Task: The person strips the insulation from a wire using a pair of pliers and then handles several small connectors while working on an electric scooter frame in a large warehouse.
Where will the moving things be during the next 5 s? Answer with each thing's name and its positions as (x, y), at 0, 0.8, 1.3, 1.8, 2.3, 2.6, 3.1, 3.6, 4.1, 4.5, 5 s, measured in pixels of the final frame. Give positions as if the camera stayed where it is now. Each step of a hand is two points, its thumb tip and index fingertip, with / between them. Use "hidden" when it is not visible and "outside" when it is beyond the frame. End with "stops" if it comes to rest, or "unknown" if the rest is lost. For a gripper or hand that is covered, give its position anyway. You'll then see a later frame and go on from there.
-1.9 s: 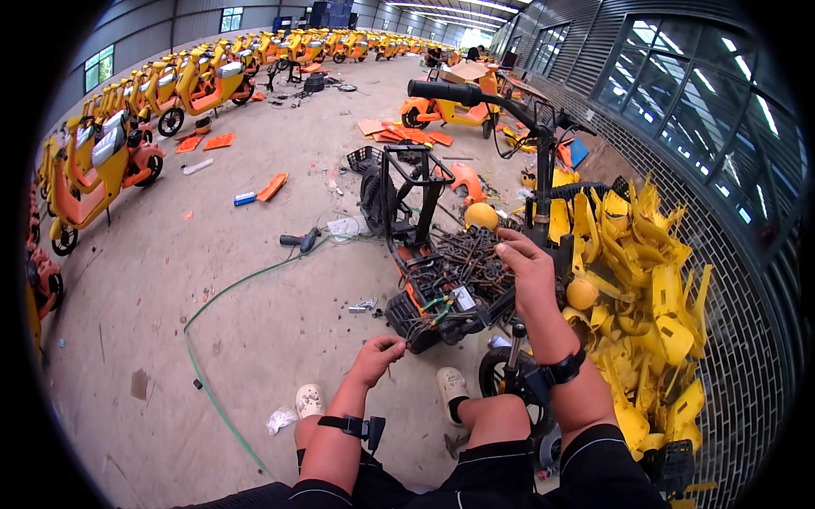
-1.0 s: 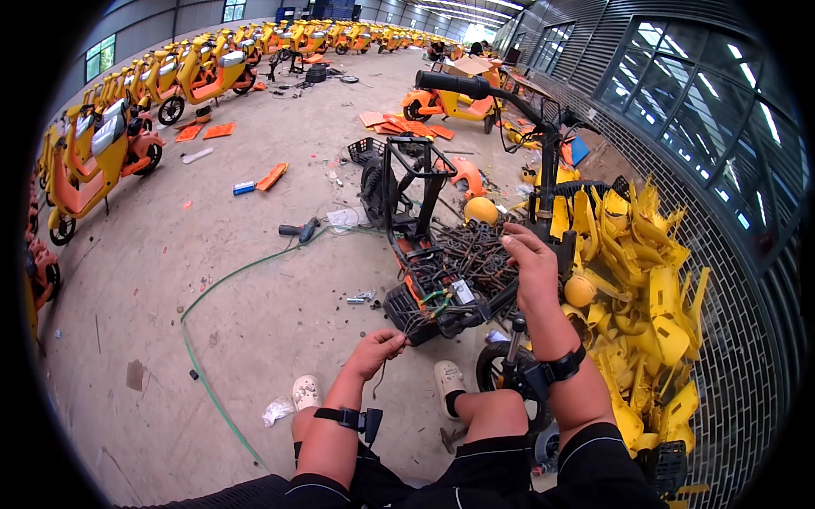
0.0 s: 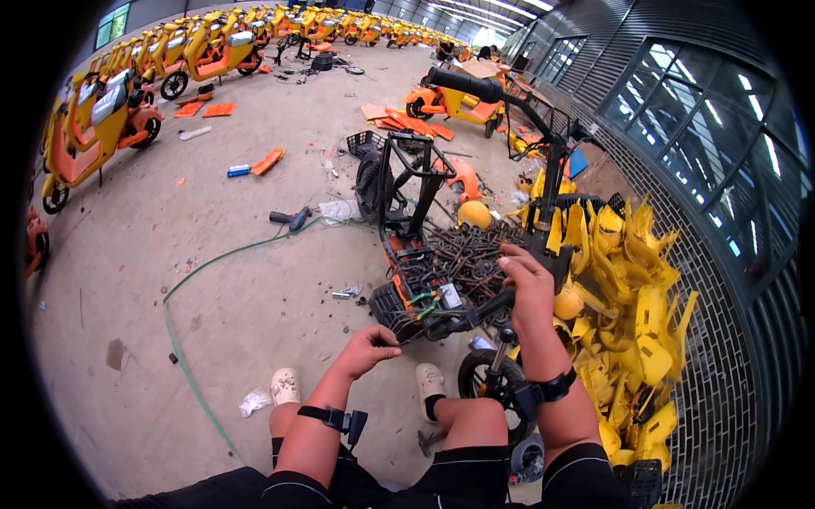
thin black wire: (400, 344) (351, 336) (371, 343) (373, 338) (366, 346) (365, 348) (374, 354) (380, 359) (390, 353) (388, 353) (396, 356)
left hand: (399, 353)/(394, 345) (357, 317)/(366, 323) (371, 322)/(383, 326) (368, 321)/(369, 322) (358, 322)/(361, 324) (355, 324)/(362, 330) (377, 343)/(380, 340) (379, 338)/(380, 343) (374, 337)/(372, 337) (380, 345)/(376, 342) (387, 346)/(383, 342)
right hand: (506, 262)/(501, 260) (458, 328)/(456, 329) (378, 373)/(375, 370) (387, 353)/(385, 352) (380, 360)/(377, 360) (379, 361)/(376, 361) (378, 361)/(372, 358) (377, 360)/(376, 359) (385, 354)/(383, 354) (385, 353)/(382, 350) (393, 351)/(389, 350)

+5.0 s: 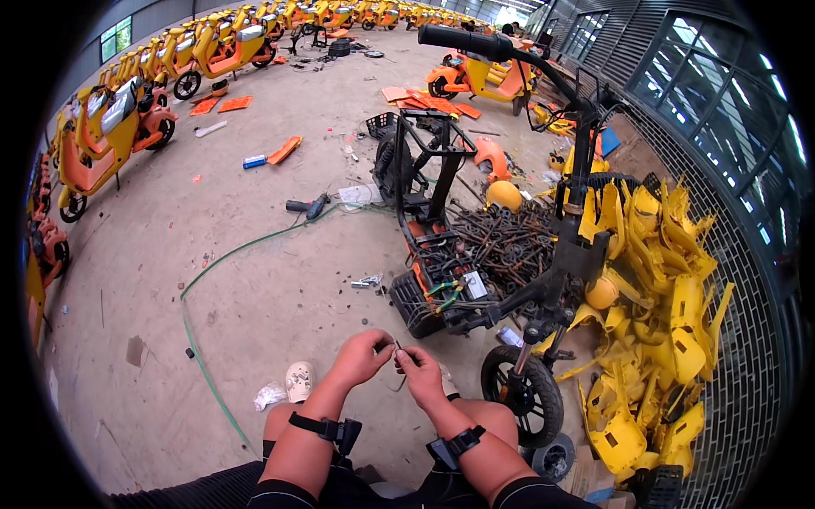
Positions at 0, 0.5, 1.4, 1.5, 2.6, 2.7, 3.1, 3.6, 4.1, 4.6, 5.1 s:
thin black wire: (402, 359) (400, 355) (412, 354) (414, 354) (412, 356) (415, 354) (412, 351) (403, 350) (395, 357) (389, 378) (387, 383)
left hand: (392, 349)/(388, 344) (382, 350)/(376, 346) (332, 318)/(327, 317) (331, 318)/(326, 317) (392, 356)/(387, 350) (396, 351)/(391, 347) (403, 338)/(401, 341) (397, 333)/(402, 340) (393, 340)/(396, 350) (367, 323)/(373, 334) (354, 317)/(359, 327)
right hand: (400, 353)/(397, 351) (396, 356)/(396, 351) (406, 355)/(405, 353) (407, 355)/(406, 353) (414, 343)/(403, 344) (416, 342)/(405, 342) (415, 344)/(406, 344) (406, 351)/(399, 352) (395, 359)/(390, 364) (390, 375)/(389, 382) (387, 383)/(387, 390)

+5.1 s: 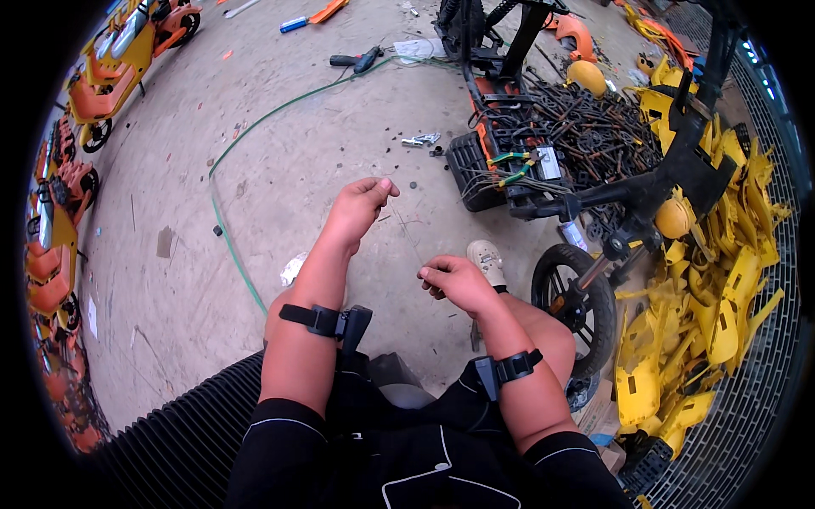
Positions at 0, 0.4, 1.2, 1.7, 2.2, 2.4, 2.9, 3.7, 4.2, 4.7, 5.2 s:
thin black wire: (423, 272) (423, 275) (477, 249) (490, 299) (517, 344) (522, 356) (575, 424) (583, 383) (569, 380) (556, 396) (549, 383)
left hand: (388, 181)/(395, 194) (380, 176)/(389, 191) (355, 167)/(366, 177) (258, 102)/(287, 123) (176, 110)/(223, 125) (151, 159)/(198, 167) (109, 246)/(173, 239) unknown
right hand: (423, 271)/(422, 279) (423, 277)/(423, 284) (473, 249)/(476, 249) (479, 284)/(479, 281) (484, 335)/(498, 321) (497, 350)/(502, 332) (555, 414)/(562, 412) (567, 353)/(571, 344) (562, 345)/(549, 337) (548, 357)/(550, 351) (540, 354)/(549, 347)

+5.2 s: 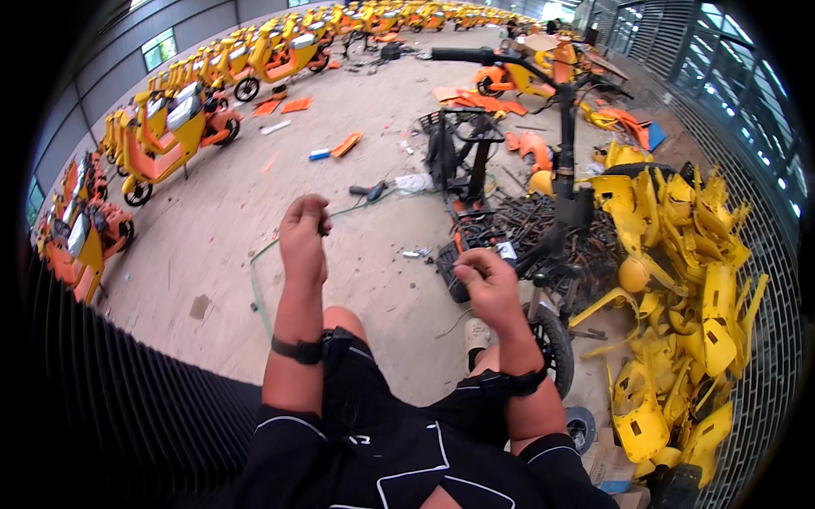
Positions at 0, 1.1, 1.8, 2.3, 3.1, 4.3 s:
thin black wire: (456, 270) (440, 259) (448, 257) (453, 253) (439, 259) (445, 257)
left hand: (308, 196)/(320, 202) (283, 190)/(295, 195) (280, 193)/(293, 197) (278, 192)/(292, 197) (261, 198)/(277, 201) (273, 190)/(287, 194)
right hand: (454, 268)/(457, 265) (432, 260)/(440, 258) (440, 258)/(445, 256) (446, 253)/(452, 252) (438, 260)/(444, 260) (445, 256)/(451, 260)

